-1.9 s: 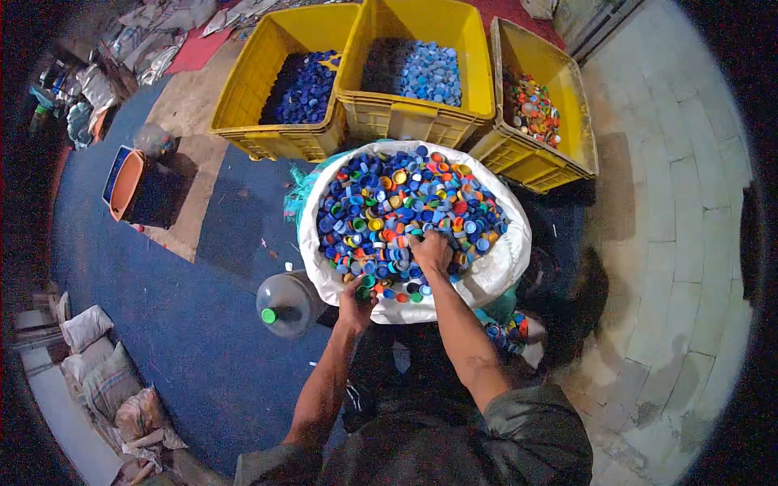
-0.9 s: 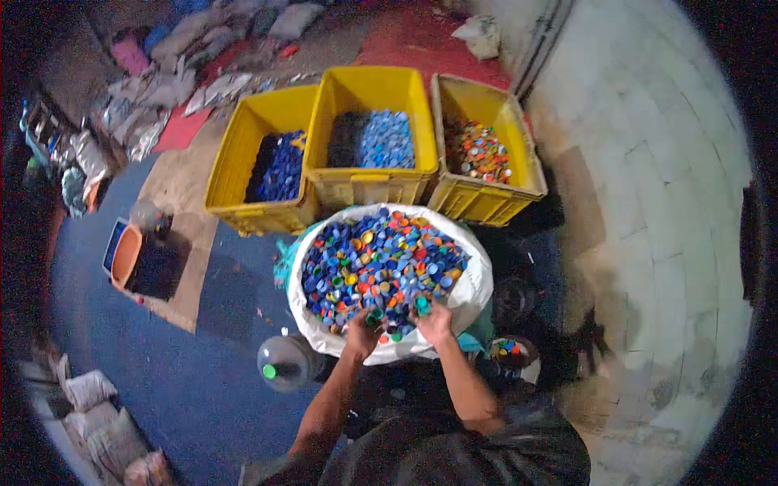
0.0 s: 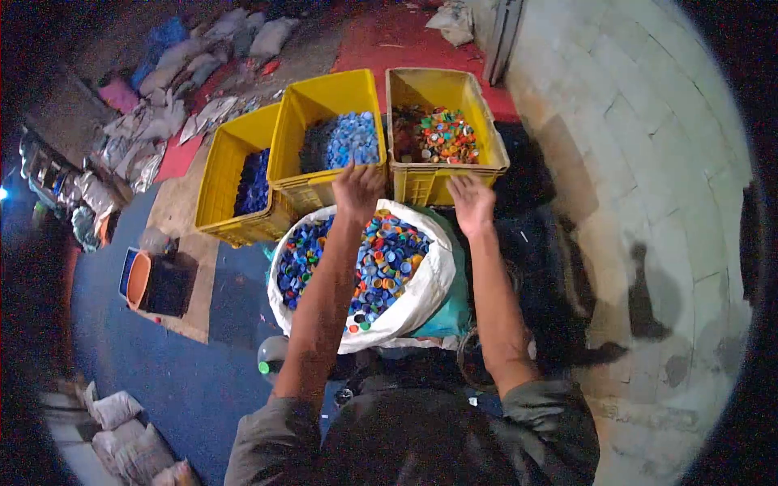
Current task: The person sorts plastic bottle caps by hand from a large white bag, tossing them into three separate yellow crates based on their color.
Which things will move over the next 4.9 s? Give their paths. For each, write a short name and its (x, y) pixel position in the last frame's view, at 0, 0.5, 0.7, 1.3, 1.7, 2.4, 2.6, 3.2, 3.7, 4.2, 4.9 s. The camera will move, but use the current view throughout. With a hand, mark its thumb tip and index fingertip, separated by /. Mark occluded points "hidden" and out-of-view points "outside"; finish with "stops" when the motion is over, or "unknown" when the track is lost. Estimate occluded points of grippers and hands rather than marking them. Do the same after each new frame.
handful of light blue bottle caps: hidden hidden hidden hidden (402, 296) (402, 311) (394, 303) hidden hidden (366, 302) (377, 305)
handful of light blue bottle caps: hidden hidden hidden hidden hidden hidden (350, 302) (329, 330) (328, 335) (334, 321) (342, 303)
left hand: (350, 162)/(370, 161) (341, 338)/(343, 337) (346, 351)/(345, 353) (353, 344)/(351, 343) (355, 322)/(345, 317) (362, 302)/(353, 287) (358, 304)/(342, 292) (326, 325)/(329, 324) (322, 326)/(326, 325) (338, 299)/(332, 302) (337, 296)/(339, 295)
right hand: (473, 180)/(468, 172) (399, 313)/(403, 306) (396, 300)/(402, 282) (388, 294)/(399, 275) (402, 302)/(408, 283) (399, 305)/(401, 305) (387, 305)/(387, 297) (366, 295)/(359, 292) (358, 301)/(358, 290) (374, 301)/(365, 294) (385, 305)/(373, 297)

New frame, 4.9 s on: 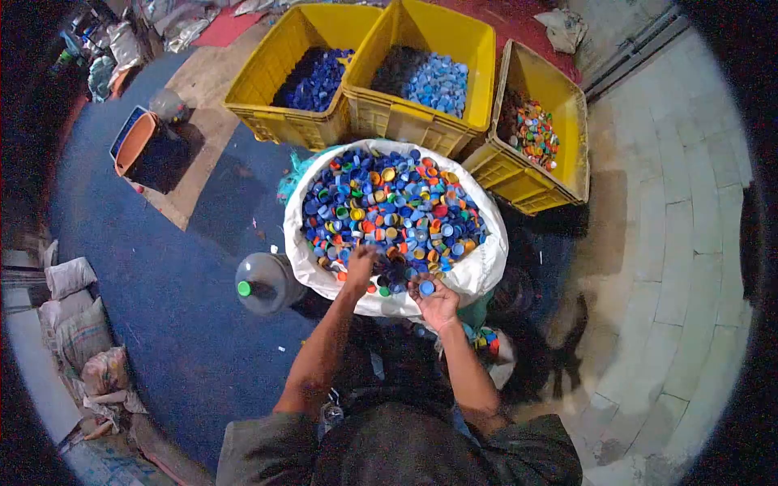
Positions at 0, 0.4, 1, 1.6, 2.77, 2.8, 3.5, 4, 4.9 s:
handful of light blue bottle caps: hidden hidden hidden (397, 276) (388, 262) (386, 268) (379, 283) hidden hidden
left hand: (375, 252)/(377, 250) (379, 264)/(387, 259) (393, 109)/(394, 124) (324, 282)/(326, 285) (316, 257)/(305, 253) (317, 256)/(304, 251) (316, 250)/(303, 244) (310, 259)/(309, 260) (316, 274)/(318, 278)
right hand: (436, 291)/(425, 275) (432, 284)/(423, 269) (490, 163)/(479, 151) (388, 278)/(399, 276) (392, 261)/(392, 251) (395, 265)/(392, 256) (376, 273)/(378, 269) (366, 252)/(372, 247) (372, 247)/(374, 246)

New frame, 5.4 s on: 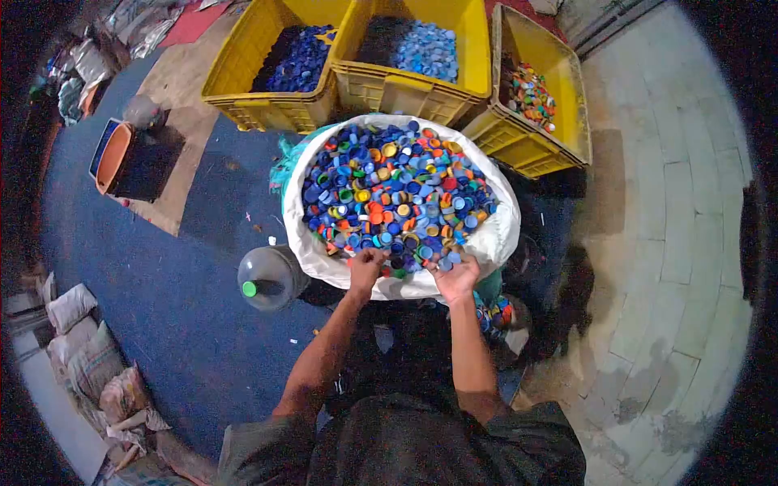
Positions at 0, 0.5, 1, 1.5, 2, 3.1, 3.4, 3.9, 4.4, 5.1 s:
handful of light blue bottle caps: (449, 260) (475, 289) (479, 276) (447, 291) (478, 197) hidden hidden hidden hidden hidden
handful of light blue bottle caps: hidden hidden hidden (415, 264) (438, 168) hidden hidden hidden hidden hidden
handful of light blue bottle caps: hidden hidden hidden hidden hidden hidden hidden (446, 255) (456, 283) hidden
left hand: (387, 253)/(383, 258) (424, 232)/(418, 224) (411, 231)/(412, 229) (415, 252)/(423, 247) (424, 147)/(440, 154) (394, 289)/(397, 291) (390, 292)/(393, 295) (402, 286)/(391, 279) (420, 277)/(406, 262) (358, 279)/(364, 279)
right hand: (466, 252)/(456, 245) (489, 282)/(482, 276) (492, 271)/(481, 264) (455, 284)/(445, 277) (496, 189)/(483, 185) (442, 257)/(443, 243) (441, 259)/(430, 241) (438, 258)/(445, 236) (465, 282)/(458, 271) (418, 278)/(427, 269)

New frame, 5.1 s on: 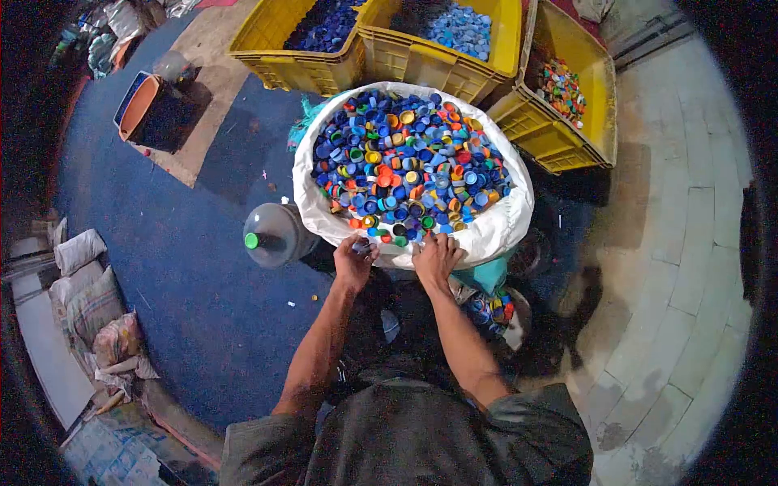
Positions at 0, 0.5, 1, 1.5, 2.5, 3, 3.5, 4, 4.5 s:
handful of light blue bottle caps: hidden hidden (467, 247) (492, 269) (464, 233) hidden hidden hidden hidden
handful of light blue bottle caps: (361, 247) (388, 230) (414, 215) (416, 212) (422, 205) hidden hidden hidden hidden
left hand: (354, 236)/(360, 238) (357, 240)/(362, 244) (424, 218)/(410, 211) (458, 190)/(460, 181) (430, 197)/(430, 196) (412, 92)/(410, 110) (395, 245)/(402, 256) (401, 262)/(403, 268) (413, 237)/(403, 233)
right hand: (417, 247)/(428, 239) (424, 238)/(433, 235) (482, 254)/(476, 236) (511, 266)/(500, 258) (478, 225)/(467, 214) (540, 154)/(527, 141) (478, 226)/(486, 219) (476, 194)/(487, 182) (485, 205)/(486, 199)

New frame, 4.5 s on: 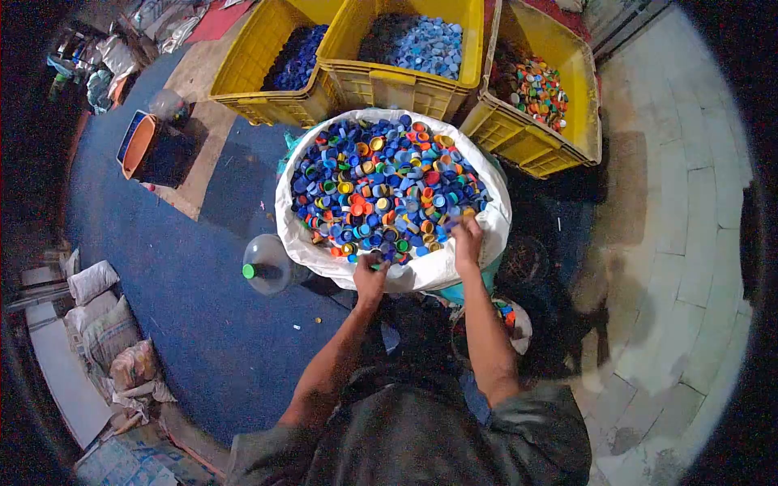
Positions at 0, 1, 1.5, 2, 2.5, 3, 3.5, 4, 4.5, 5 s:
handful of dark blue bottle caps: hidden (436, 283) (377, 251) (383, 261) (390, 273) (381, 277) (361, 275) hidden hidden hidden
handful of dark blue bottle caps: (376, 265) (378, 245) (331, 288) (332, 271) (333, 255) (334, 239) (321, 265) hidden hidden hidden
left hand: (386, 263)/(376, 259) (390, 244)/(378, 235) (322, 276)/(329, 280) (325, 274)/(329, 269) (344, 245)/(327, 235) (344, 237)/(337, 232) (320, 247)/(326, 251) (202, 101)/(207, 114) (285, 258)/(286, 263) (288, 282)/(290, 285)
right hand: (454, 225)/(455, 219) (439, 272)/(438, 266) (373, 252)/(376, 238) (372, 250)/(370, 235) (400, 271)/(389, 258) (391, 276)/(385, 264) (368, 268)/(363, 261) (295, 92)/(287, 86) (369, 272)/(376, 267) (335, 215)/(335, 199)

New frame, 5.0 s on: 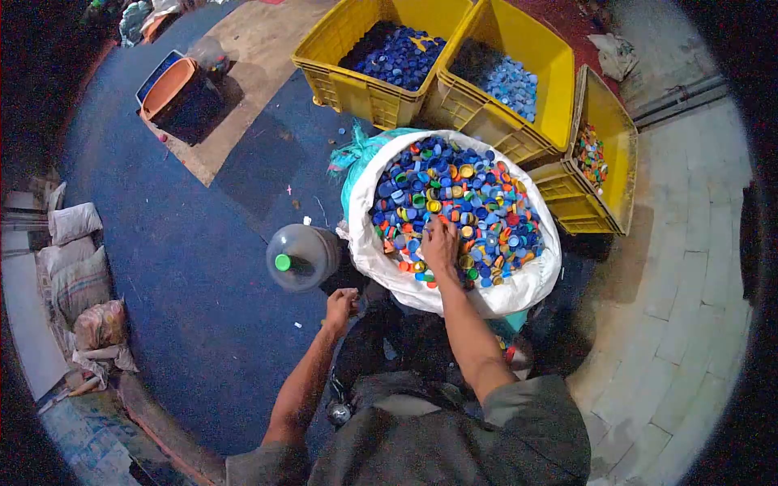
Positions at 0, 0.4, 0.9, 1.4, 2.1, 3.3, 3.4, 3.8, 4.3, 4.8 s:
handful of dark blue bottle caps: hidden hidden (449, 240) (438, 291) (446, 278) hidden hidden (436, 260) (435, 271) (434, 280)
handful of dark blue bottle caps: hidden hidden hidden hidden (405, 215) hidden hidden hidden hidden (375, 246)
left hand: (355, 289)/(356, 293) (349, 289)/(351, 292) (378, 253)/(371, 251) (416, 220)/(401, 202) (416, 219)/(404, 204) (357, 257)/(356, 262) (365, 253)/(360, 255) (377, 226)/(365, 214) (374, 223)/(363, 217) (373, 234)/(386, 234)
right hand: (428, 232)/(433, 217) (422, 230)/(427, 211) (438, 237)/(446, 225) (452, 288)/(446, 285) (453, 273)/(451, 271) (402, 223)/(419, 216) (405, 223)/(423, 214) (441, 241)/(430, 238) (443, 265)/(433, 253) (444, 272)/(435, 263)

